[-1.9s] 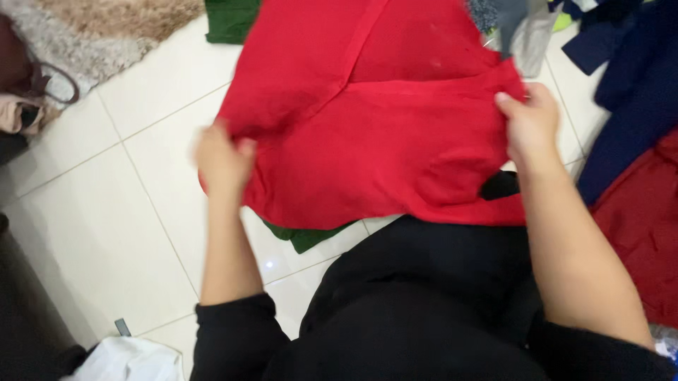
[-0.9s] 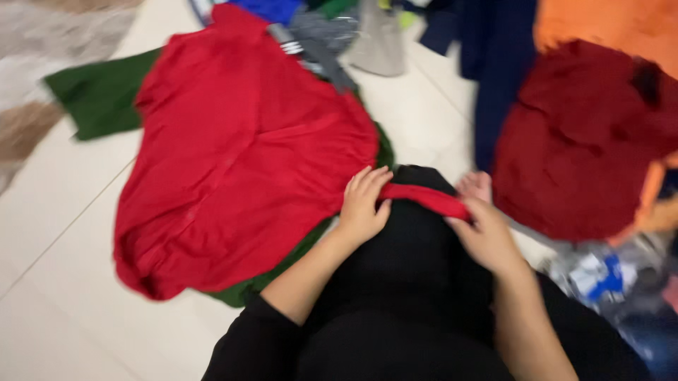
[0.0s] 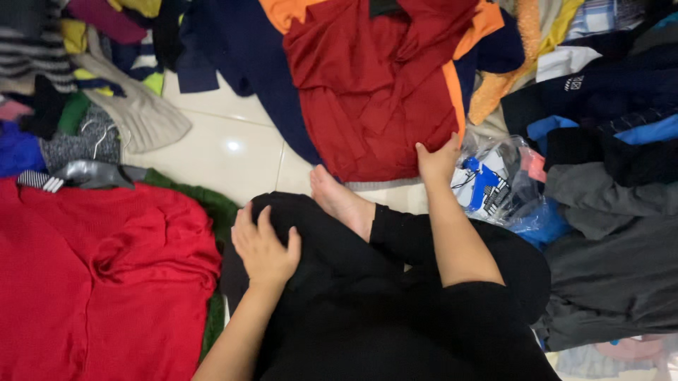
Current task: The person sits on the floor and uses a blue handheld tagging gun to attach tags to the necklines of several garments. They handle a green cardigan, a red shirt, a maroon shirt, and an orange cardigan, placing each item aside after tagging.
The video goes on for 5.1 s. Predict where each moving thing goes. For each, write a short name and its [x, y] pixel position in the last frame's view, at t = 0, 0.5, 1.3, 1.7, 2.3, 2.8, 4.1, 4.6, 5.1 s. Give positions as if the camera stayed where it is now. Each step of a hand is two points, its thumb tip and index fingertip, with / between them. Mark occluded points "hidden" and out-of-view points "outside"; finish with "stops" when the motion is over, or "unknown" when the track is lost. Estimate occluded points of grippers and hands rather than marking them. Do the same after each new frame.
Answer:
maroon shirt on a hanger: [376, 85] [379, 83] [399, 224] [364, 180] [359, 162] [361, 215] [424, 148] [329, 248] [323, 249]
left hand: [295, 237]/[270, 214] [320, 240]/[307, 213] [387, 218]/[374, 205] [353, 308]/[345, 293] [322, 224]/[329, 209] [333, 365]/[336, 343] [279, 322]/[283, 237] [244, 294]/[236, 299] [280, 342]/[267, 330]
right hand: [420, 151]/[455, 139] [416, 174]/[419, 174] outside/[518, 318] [409, 297]/[402, 288] [356, 260]/[353, 241] [395, 311]/[392, 308] [527, 276]/[586, 228] [413, 293]/[421, 300] [393, 285]/[398, 272]

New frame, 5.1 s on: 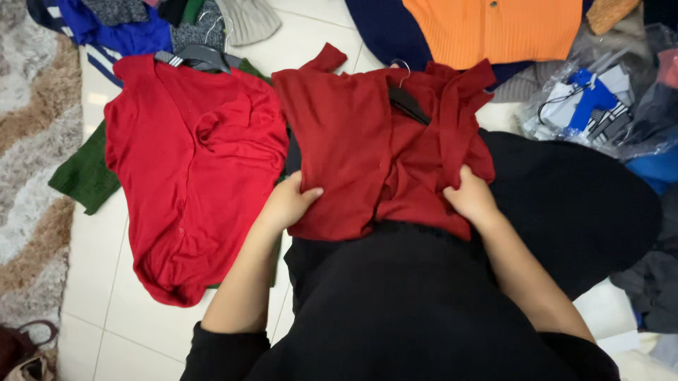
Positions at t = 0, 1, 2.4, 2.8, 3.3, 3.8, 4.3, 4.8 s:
maroon shirt on a hanger: [381, 153] [370, 197] [407, 176] [414, 174] [394, 180] [408, 182] [364, 161] [376, 157]
left hand: [324, 196]/[315, 188] [413, 259]/[422, 256] [464, 107]/[463, 96] [483, 83]/[475, 90] [457, 106]/[442, 105] [467, 99]/[450, 95] [476, 60]/[448, 67] [450, 49]/[434, 65]
right hand: [447, 193]/[457, 183] [462, 241]/[465, 232] [610, 116]/[611, 125] [615, 108]/[611, 116] [604, 108]/[604, 114] [591, 105]/[596, 105] [572, 114]/[586, 97] [571, 118]/[581, 105]

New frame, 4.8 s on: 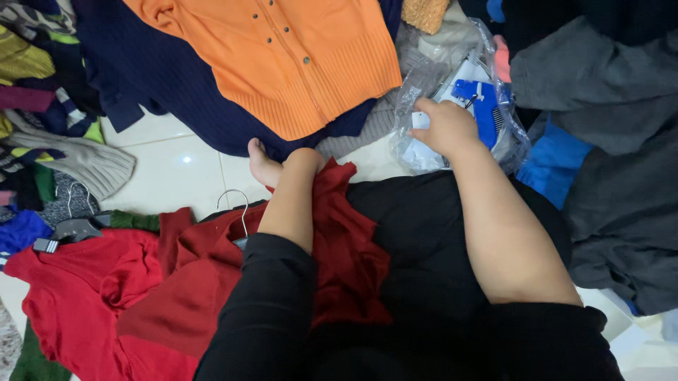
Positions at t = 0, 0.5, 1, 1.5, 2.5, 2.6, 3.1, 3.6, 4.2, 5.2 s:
maroon shirt on a hanger: [228, 275] [229, 273] [257, 276] [257, 292] [265, 291] [267, 294] [265, 291] [265, 296] [270, 295] [266, 303]
black and white striped tag: hidden hidden hidden hidden [255, 321] [244, 315] [237, 297] [211, 326] [235, 320] [228, 322]
left hand: [247, 133]/[258, 141] [335, 147]/[333, 142] [247, 251]/[241, 241] [218, 308]/[192, 321] [194, 307]/[182, 294] [198, 311]/[187, 295] [206, 312]/[172, 277] [216, 310]/[206, 279] [209, 298]/[208, 286] [207, 306]/[210, 299]
right hand: [413, 138]/[419, 117] [423, 124]/[426, 112] [446, 117]/[444, 99] [456, 121]/[458, 121] [254, 317]/[251, 308] [245, 314]/[242, 305] [238, 293]/[230, 282] [201, 306]/[197, 305] [222, 293]/[219, 290] [217, 296]/[223, 292]

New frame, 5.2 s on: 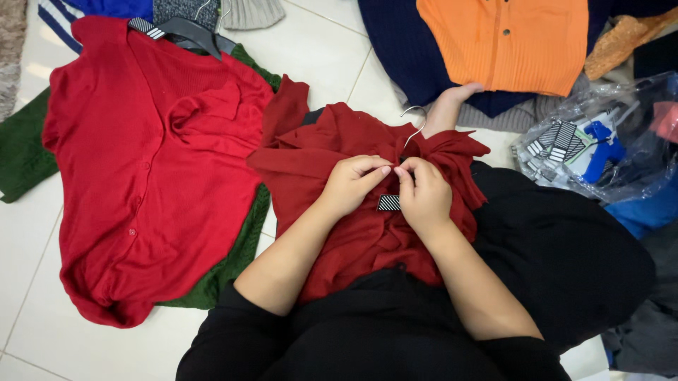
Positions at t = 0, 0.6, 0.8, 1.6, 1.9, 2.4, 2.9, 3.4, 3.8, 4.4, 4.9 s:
maroon shirt on a hanger: [366, 217] [370, 213] [369, 217] [360, 201] stops
black and white striped tag: [390, 202] [423, 191] [408, 181] [391, 168] [392, 165] [392, 168] [397, 174] [404, 189] [412, 190] [390, 196] [389, 198]
blue tagging gun: [603, 149] [603, 149] [603, 149] [603, 149] [621, 142] [661, 142] [451, 185] [439, 199] [457, 200] [436, 201] [432, 202]
left hand: [389, 176]/[395, 172] [374, 162]/[379, 148] [397, 190]/[406, 172] [379, 167]/[380, 168] [379, 165]/[380, 165] [379, 167]/[378, 175] [391, 174]/[382, 184] [405, 190]/[399, 193] [390, 174]/[384, 171] [387, 180]/[389, 164] [389, 184]/[389, 167]
right hand: [400, 173]/[404, 174] [449, 162]/[448, 142] [433, 161]/[442, 150] [604, 159]/[603, 164] [589, 151]/[606, 168] [636, 167]/[628, 147] [436, 200]/[430, 186] [424, 218]/[414, 205] [466, 204]/[429, 184] [453, 199]/[409, 190] [449, 200]/[404, 188]

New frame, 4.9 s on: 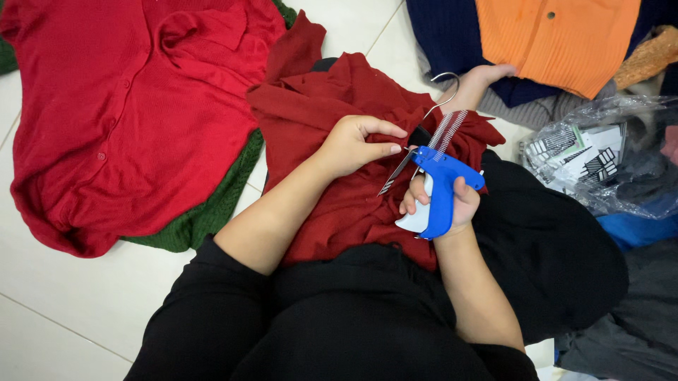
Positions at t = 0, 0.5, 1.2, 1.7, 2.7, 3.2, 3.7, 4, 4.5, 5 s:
black and white striped tag: [396, 173] [406, 171] [402, 170] [402, 173] [396, 179] [401, 161] [407, 152] [407, 152] [399, 159] [399, 127]
blue tagging gun: [442, 185] [453, 184] [448, 182] [449, 184] [432, 186] [503, 179] [604, 152] [605, 159] stops
left hand: [401, 157]/[405, 139] [395, 160]/[408, 136] [400, 161]/[404, 127] [402, 158]/[407, 131] [408, 165]/[413, 146] [394, 145]/[390, 139] [395, 150]/[395, 134] [392, 147]/[396, 134] [402, 170]/[388, 152] [386, 173]/[392, 156]
right hand: [461, 187]/[414, 165] [475, 188]/[423, 157] [469, 186]/[419, 154] [467, 185]/[416, 160] [434, 179]/[411, 193] [496, 186]/[489, 174] [612, 171]/[603, 179] [503, 159]/[504, 156] [418, 196]/[433, 181] [483, 220]/[493, 203]

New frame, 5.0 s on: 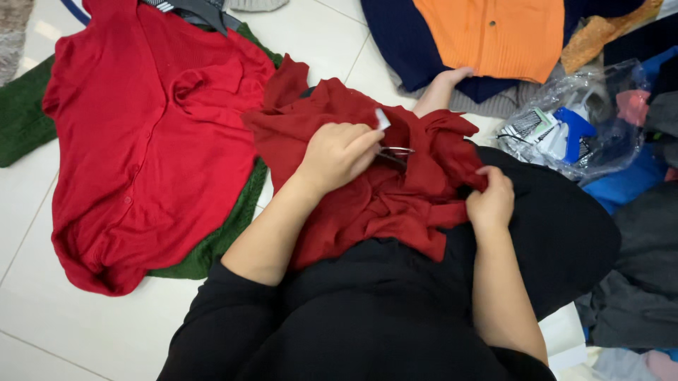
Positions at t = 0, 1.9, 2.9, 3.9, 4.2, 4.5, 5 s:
maroon shirt on a hanger: [366, 180] [141, 132] [169, 126] stops
black and white striped tag: [381, 120] outside [230, 41] stops
left hand: [376, 154]/[379, 139] outside [437, 140]/[439, 117] [455, 107]/[451, 90] [460, 69]/[443, 68] [477, 70]/[451, 71] [494, 54]/[455, 63]
right hand: [476, 197]/[480, 180] [237, 31]/[225, 4] [530, 217]/[506, 237] [587, 117]/[577, 112] [504, 153]/[505, 147] [487, 148]/[486, 147] [481, 146]/[480, 147]

